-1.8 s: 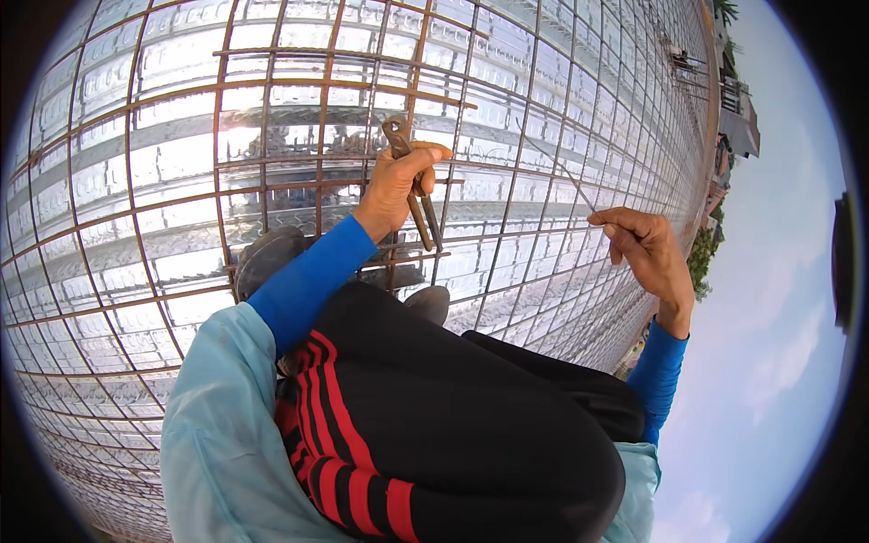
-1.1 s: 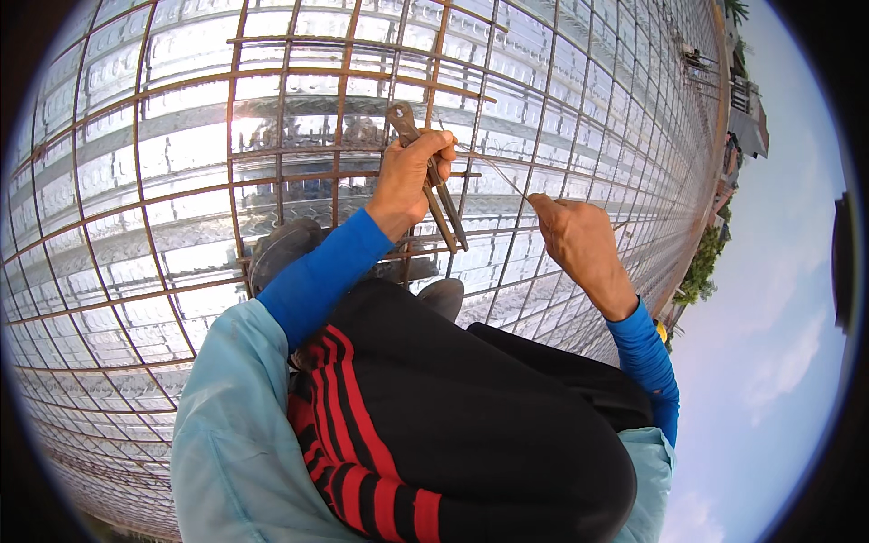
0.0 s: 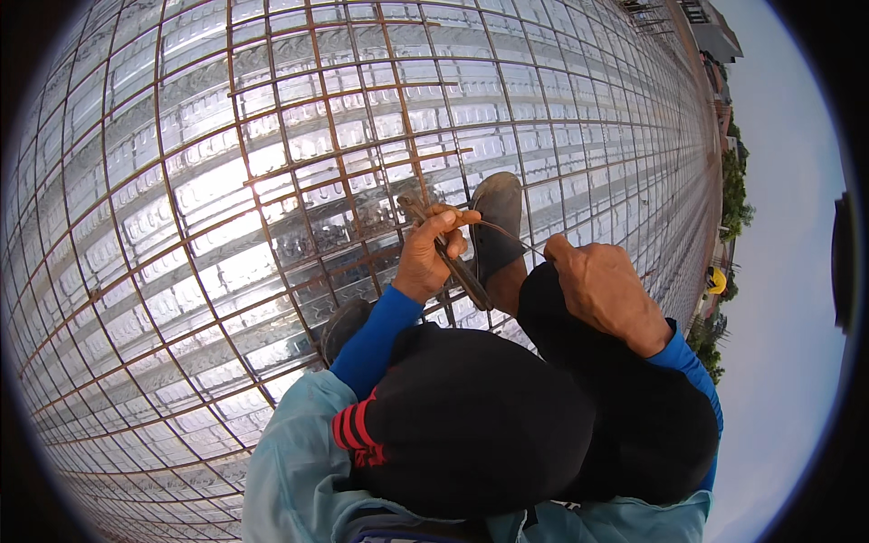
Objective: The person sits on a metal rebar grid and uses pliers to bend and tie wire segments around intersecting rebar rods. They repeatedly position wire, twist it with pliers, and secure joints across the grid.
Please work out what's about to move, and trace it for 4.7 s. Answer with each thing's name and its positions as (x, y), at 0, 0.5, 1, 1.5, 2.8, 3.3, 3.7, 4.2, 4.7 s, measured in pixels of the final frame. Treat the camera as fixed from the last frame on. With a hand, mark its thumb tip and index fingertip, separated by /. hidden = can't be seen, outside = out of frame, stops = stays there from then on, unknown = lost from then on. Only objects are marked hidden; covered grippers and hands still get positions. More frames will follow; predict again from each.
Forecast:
steel tying pliers: (445, 252) (305, 216) (273, 270) (266, 295) (201, 136) (206, 127) (204, 135) (181, 178) (207, 124)
thin tie wire: (508, 235) (352, 183) (325, 228) (306, 259) (473, 96) (443, 106) (450, 110) (464, 108) (449, 100)
left hand: (446, 216)/(452, 218) (283, 173)/(286, 181) (252, 229)/(251, 236) (230, 244)/(230, 251) (229, 114)/(224, 126) (241, 111)/(236, 123) (236, 120)/(225, 130) (202, 173)/(174, 163) (226, 102)/(220, 80)
right hand: (566, 272)/(562, 254) (411, 204)/(406, 192) (393, 235)/(391, 231) (360, 259)/(342, 264) (511, 96)/(493, 87) (473, 101)/(456, 91) (479, 108)/(467, 104) (494, 119)/(486, 116) (484, 114)/(476, 112)

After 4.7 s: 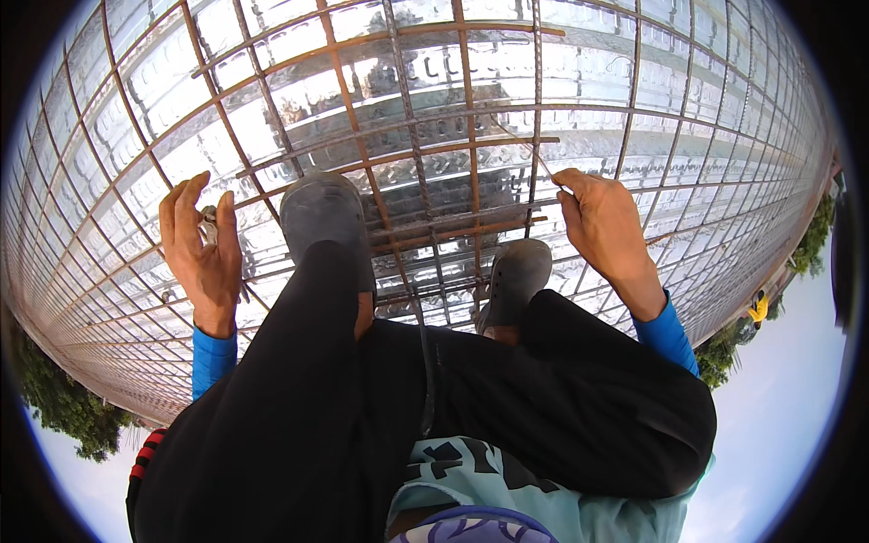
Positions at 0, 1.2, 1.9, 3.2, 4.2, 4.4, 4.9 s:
thin tie wire: (532, 149) (486, 119) (478, 110) (482, 110) (477, 127) (475, 127) (494, 110)
left hand: (225, 199)/(204, 175) (439, 77)/(435, 72) (463, 99)/(470, 66) (463, 91)/(459, 87) (439, 126)/(478, 115) (453, 125)/(481, 113) (468, 119)/(479, 110)
right hand: (568, 196)/(560, 184) (523, 162)/(519, 162) (496, 142)/(494, 145) (512, 128)/(501, 132) (481, 147)/(472, 163) (476, 149)/(460, 158) (518, 119)/(506, 108)

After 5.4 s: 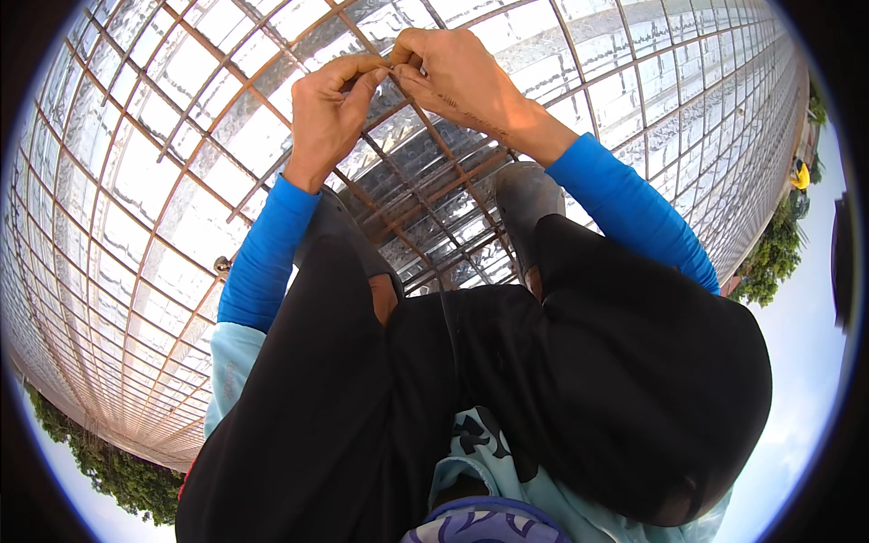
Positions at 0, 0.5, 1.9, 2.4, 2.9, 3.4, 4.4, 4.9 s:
steel tying pliers: (224, 267) hidden (246, 289) (193, 302) (371, 186) (422, 169) (474, 97) (482, 99)
thin tie wire: (394, 72) (431, 66) (475, 105) (500, 167) (452, 86) (433, 80) hidden hidden
left hand: (381, 72)/(384, 62) (381, 62)/(386, 56) (275, 277)/(244, 282) (225, 289)/(221, 280) (393, 149)/(391, 159) (437, 152)/(453, 174) (432, 66)/(517, 114) (448, 67)/(516, 96)
right hand: (399, 68)/(409, 69) (405, 97)/(402, 82) (499, 204)/(479, 194) (512, 237)/(497, 224) (467, 232)/(417, 194) (489, 205)/(463, 133) (497, 122)/(451, 61) (502, 131)/(463, 70)

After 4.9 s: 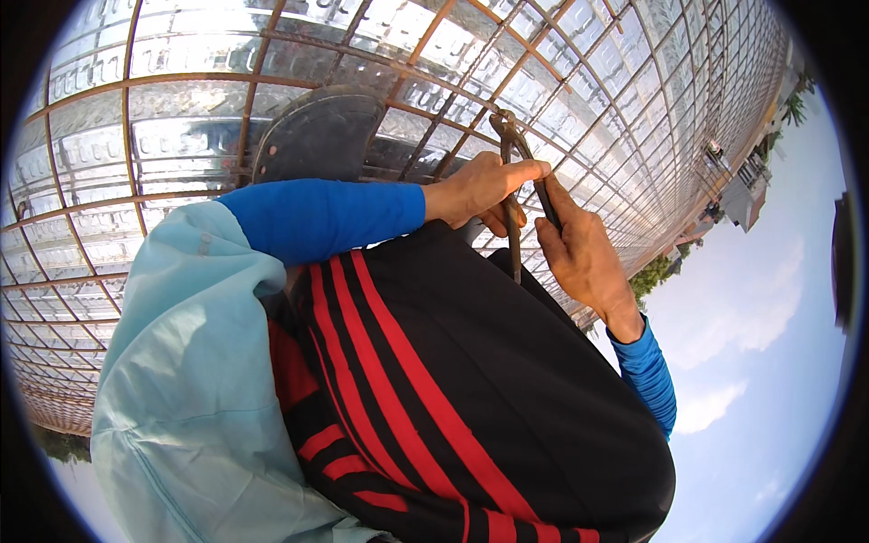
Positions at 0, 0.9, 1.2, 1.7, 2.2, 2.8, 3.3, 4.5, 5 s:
steel tying pliers: (524, 187) (545, 168) (548, 174) (544, 168) (542, 187) (536, 189) (541, 188) (524, 185) (520, 163)
thin tie wire: hidden hidden (511, 154) (522, 173) (519, 177) hidden hidden (519, 238) (522, 211)
left hand: (546, 166)/(529, 198) (552, 186)/(521, 198) (520, 205)/(488, 211) (549, 212)/(528, 241) (548, 217)/(523, 245) (526, 159)/(492, 164) (534, 145)/(525, 170) (517, 169)/(499, 188) (514, 139)/(496, 171)
right hand: (546, 226)/(546, 173) (568, 200)/(587, 171) (569, 210)/(587, 194) (563, 215)/(566, 211) (556, 220)/(546, 228) (552, 206)/(522, 213) (570, 197)/(530, 189) (536, 237)/(559, 211) (538, 210)/(550, 201)

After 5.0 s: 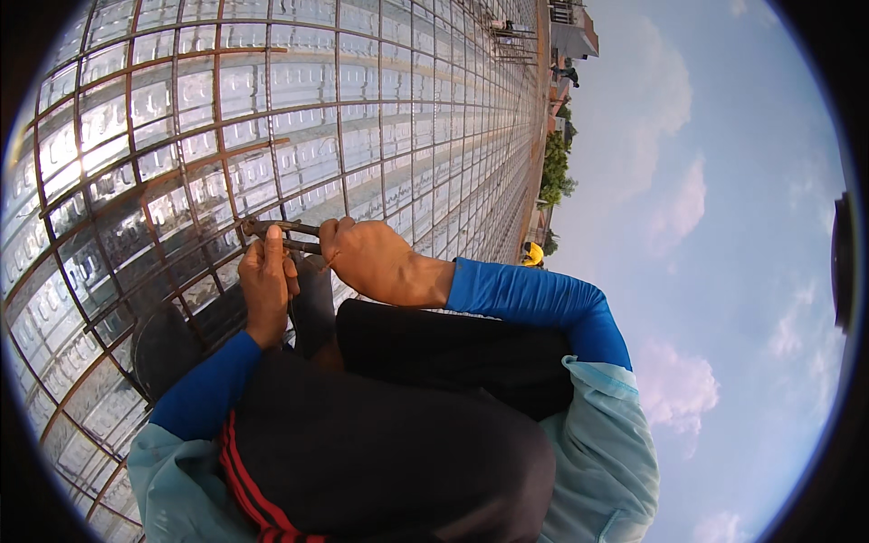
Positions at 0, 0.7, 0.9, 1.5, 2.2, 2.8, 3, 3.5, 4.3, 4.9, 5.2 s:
steel tying pliers: (292, 236) (311, 249) (319, 243) (323, 242) (314, 222) (320, 246) (322, 245) (308, 245) (304, 253) (312, 242) (309, 242)
thin tie wire: (326, 266) (366, 209) (369, 211) (361, 207) (369, 198) (366, 208) (367, 208) (363, 223) (358, 216) (357, 208) hidden
left hand: (270, 228)/(285, 257) (285, 233)/(300, 246) (294, 232)/(299, 238) (292, 231)/(318, 229) (300, 228)/(328, 220) (312, 236)/(317, 266) (315, 234)/(318, 265) (305, 234)/(312, 254) (301, 235)/(317, 253) (291, 223)/(318, 247) (287, 218)/(319, 243)
right hand: (337, 253)/(340, 238) (358, 256)/(326, 221) (366, 260)/(330, 228) (363, 255)/(341, 224) (373, 230)/(339, 189) (347, 266)/(366, 267) (345, 265)/(371, 271) (329, 268)/(352, 276) (339, 273)/(335, 252) (336, 255)/(340, 249) (330, 258)/(331, 243)

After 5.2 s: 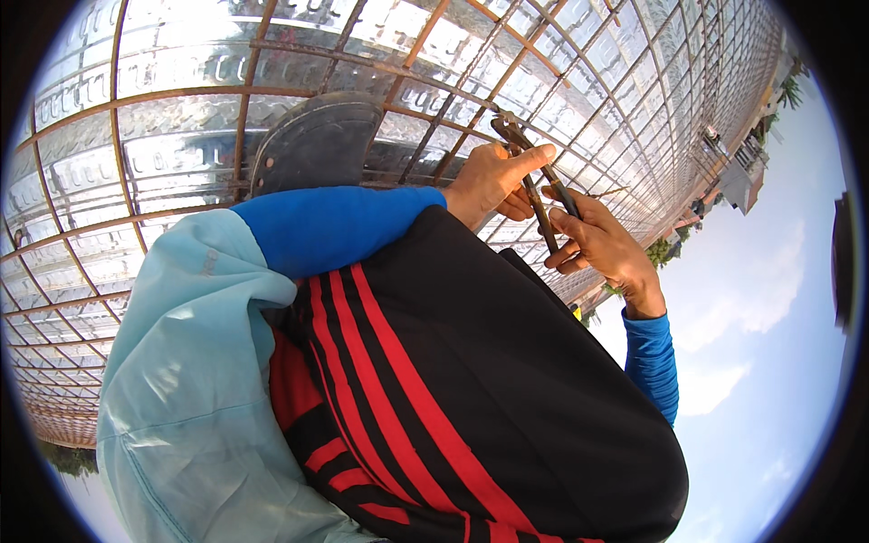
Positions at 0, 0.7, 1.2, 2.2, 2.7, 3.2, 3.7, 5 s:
steel tying pliers: (538, 181) (546, 184) (547, 185) (543, 160) (536, 176) (544, 177) (536, 166) (539, 184)
thin tie wire: hidden hidden hidden hidden hidden hidden (596, 193) (527, 190)
left hand: (550, 149)/(536, 186) (558, 137)/(549, 197) (557, 135)/(549, 194) (534, 135)/(496, 167) (539, 150)/(535, 188) (546, 156)/(550, 178) (544, 141)/(525, 175) (530, 136)/(536, 168)
right hand: (554, 211)/(545, 196) (564, 213)/(551, 202) (557, 210)/(560, 226) (578, 206)/(588, 173) (559, 199)/(549, 237) (552, 228)/(564, 198) (544, 204)/(550, 231) (560, 205)/(553, 215)

